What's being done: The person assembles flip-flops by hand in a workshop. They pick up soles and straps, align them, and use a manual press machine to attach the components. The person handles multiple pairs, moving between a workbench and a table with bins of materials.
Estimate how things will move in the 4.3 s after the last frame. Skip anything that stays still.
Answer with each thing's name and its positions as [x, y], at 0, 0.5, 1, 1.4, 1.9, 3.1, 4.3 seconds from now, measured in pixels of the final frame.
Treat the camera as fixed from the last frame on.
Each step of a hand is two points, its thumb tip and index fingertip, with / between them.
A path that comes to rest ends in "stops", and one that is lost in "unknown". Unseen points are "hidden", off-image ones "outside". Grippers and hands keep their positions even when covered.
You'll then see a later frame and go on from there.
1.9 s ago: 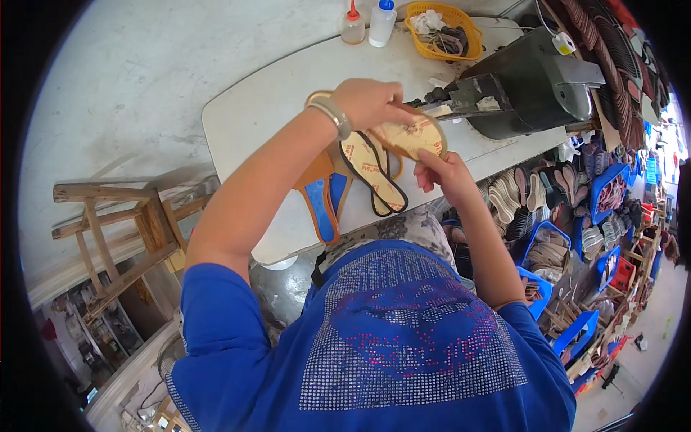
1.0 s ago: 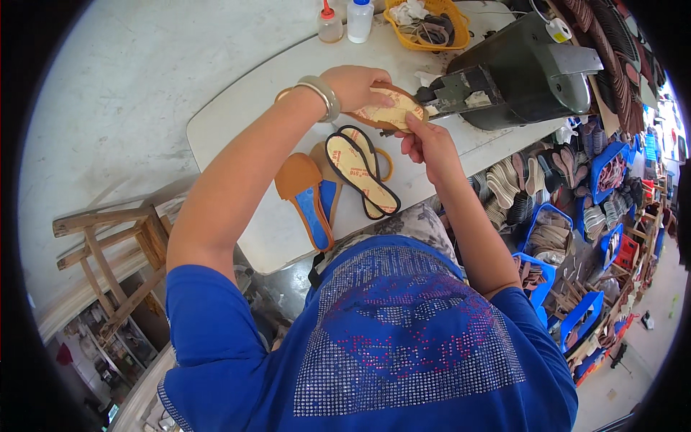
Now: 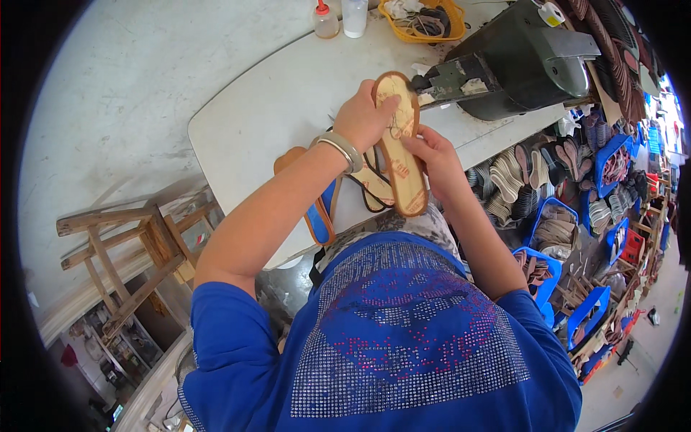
brown-edged insole with blue patch and pen scribble: [402, 143] [401, 126] [322, 118] [251, 172] [303, 135] [351, 165] [398, 95]
left hand: [397, 100]/[378, 93] [393, 84]/[372, 83] [329, 127]/[347, 116] [259, 160]/[293, 129] [274, 127]/[322, 102] [367, 141]/[371, 130] [381, 59]/[382, 64]
right hand: [406, 138]/[401, 129] [417, 132]/[410, 125] [365, 165]/[366, 143] [324, 213]/[314, 179] [368, 183]/[364, 201] [417, 125]/[411, 130] [423, 133]/[416, 145]

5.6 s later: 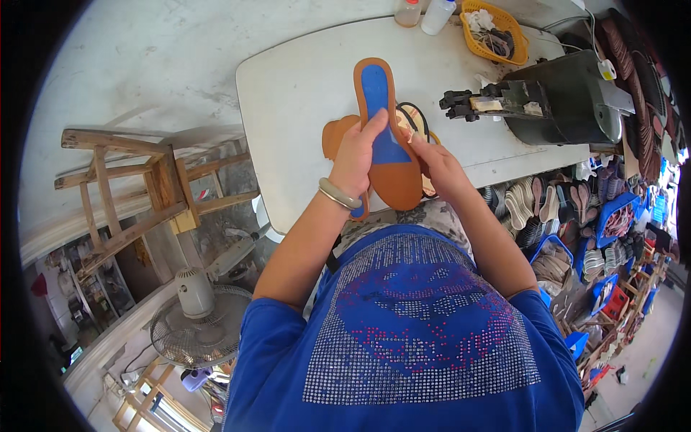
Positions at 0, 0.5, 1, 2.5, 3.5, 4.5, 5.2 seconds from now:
brown-edged insole with blue patch and pen scribble: [387, 135] [353, 153] [302, 173] stops
brown-edged insole with blue patch: [342, 143] [342, 143] [342, 143] [421, 153] [418, 146] [447, 85] [436, 126]
left hand: [384, 112]/[398, 120] [339, 131]/[355, 139] [342, 173]/[326, 164] [391, 133]/[416, 132] [406, 118]/[428, 122] [470, 98]/[464, 83] [466, 102]/[452, 91]
right hand: [413, 138]/[395, 148] [375, 154]/[371, 166] [372, 169]/[370, 164] [427, 172]/[414, 166] [442, 150]/[446, 131] [475, 117]/[461, 128] [487, 107]/[480, 124]

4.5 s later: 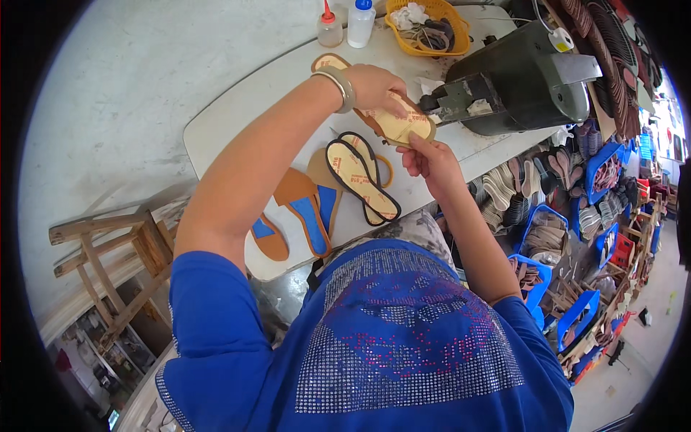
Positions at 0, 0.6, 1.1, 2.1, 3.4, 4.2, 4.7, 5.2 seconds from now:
brown-edged insole with blue patch: [380, 106] [376, 154] [403, 156] [337, 198] [277, 203] stops
brown-edged insole with blue patch: [306, 211] [306, 211] [306, 211] [291, 212] [307, 252] [312, 244] [352, 212] [391, 120]
left hand: [404, 117]/[398, 98] [400, 124]/[386, 112] [403, 111]/[383, 107] [316, 223]/[280, 209] [285, 235]/[316, 214] [296, 216]/[317, 192] [374, 196]/[365, 188] [414, 131]/[404, 97]
right hand: [414, 136]/[401, 151] [425, 121]/[422, 140] [405, 166]/[398, 158] [347, 211]/[343, 203] [327, 221]/[320, 208] [339, 216]/[331, 197] [413, 174]/[402, 160] [421, 155]/[407, 171]

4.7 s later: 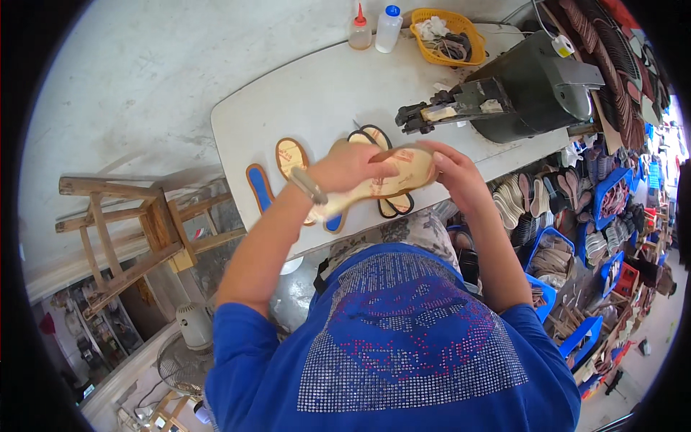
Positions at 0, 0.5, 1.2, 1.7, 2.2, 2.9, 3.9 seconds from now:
brown-edged insole with blue patch: [373, 183] [415, 106] [398, 100] [404, 149] [427, 139] [291, 180] [291, 180]
khaki-edged insole with blue patch: [336, 218] [336, 218] [336, 218] [336, 218] [336, 218] [340, 180] [324, 216]
left hand: [394, 174]/[385, 169] [434, 123]/[426, 95] [413, 100]/[408, 91] [418, 115]/[405, 104] [423, 104]/[404, 94] [351, 202]/[329, 185] [306, 184]/[339, 181]
right hand: [432, 156]/[422, 146] [439, 145]/[425, 160] [435, 112]/[429, 132] [429, 137]/[421, 148] [435, 145]/[429, 141] [363, 195]/[365, 189] [331, 209]/[327, 205]

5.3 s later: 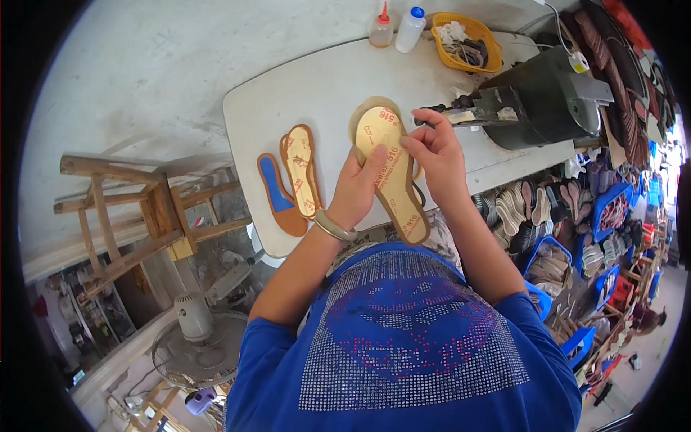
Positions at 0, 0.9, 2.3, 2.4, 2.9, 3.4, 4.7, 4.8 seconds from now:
brown-edged insole with blue patch and pen scribble: [279, 194] [279, 194] [279, 194] [279, 194] [279, 194] [276, 189] [303, 166] [304, 163]
khaki-edged insole with blue patch: [390, 170] [429, 100] [446, 141] [445, 137] [370, 194] [358, 176] [349, 188] [349, 188]
pair of black-edged cream insoles: [417, 194] [417, 194] [417, 194] [417, 194] [417, 194] [417, 194] [417, 194] [373, 175]
left hand: [379, 143]/[393, 139] [448, 121]/[440, 93] [445, 102]/[423, 92] [444, 100]/[422, 90] [315, 180]/[286, 173] [293, 193]/[263, 189] [326, 179]/[284, 169] [324, 181]/[286, 163]
right hand: [405, 140]/[411, 118] [454, 137]/[439, 150] [445, 153]/[437, 150] [448, 149]/[440, 147] [380, 205]/[376, 200] [372, 198]/[376, 182] [370, 197]/[372, 182] [389, 191]/[395, 176]

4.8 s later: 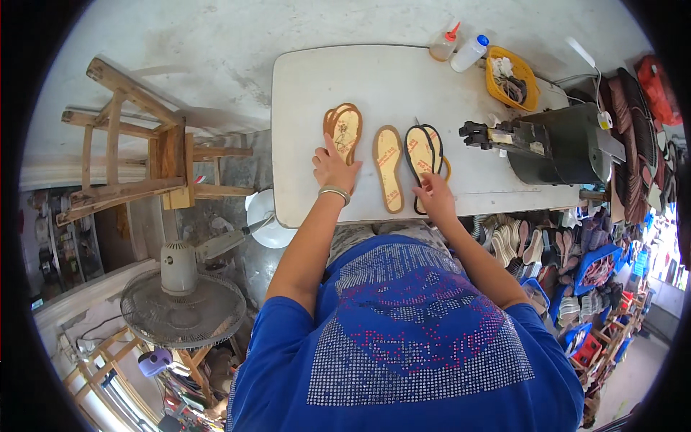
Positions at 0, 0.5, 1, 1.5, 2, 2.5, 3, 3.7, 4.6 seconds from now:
brown-edged insole with blue patch and pen scribble: [344, 140] [339, 149] [330, 173] [325, 177] [353, 186] [335, 200] [312, 208] [338, 226] [262, 386]
brown-edged insole with blue patch: [331, 132] [327, 142] [312, 165] [299, 177] [324, 196] [330, 204] [308, 210] [279, 247] [257, 393]
brown-edged insole with blue patch: [339, 136] [333, 145] [320, 168] [310, 178] [337, 192] [332, 198] [310, 204] [287, 223] [252, 389]
khaki-edged insole with blue patch: [389, 168] [389, 168] [389, 168] [389, 168] [389, 168] [389, 168] [389, 168] [386, 166] [297, 267]
pair of black-edged cream insoles: [424, 162] [421, 162] [419, 155] [386, 148] [416, 156] [388, 209] [370, 217] [346, 292] [278, 401]
left hand: [356, 164]/[324, 136] [347, 166]/[313, 143] [334, 180]/[335, 166] [315, 192]/[321, 168] [364, 209]/[340, 184] [385, 219]/[358, 196] [374, 230]/[345, 205] [354, 302]/[362, 256] [311, 380]/[284, 365]
right hand: [416, 189]/[424, 177] [423, 187]/[439, 156] [422, 180]/[436, 147] [392, 174]/[410, 127] [419, 172]/[412, 154] [395, 218]/[378, 191] [385, 217]/[363, 200] [376, 190]/[376, 155] [310, 264]/[295, 269]

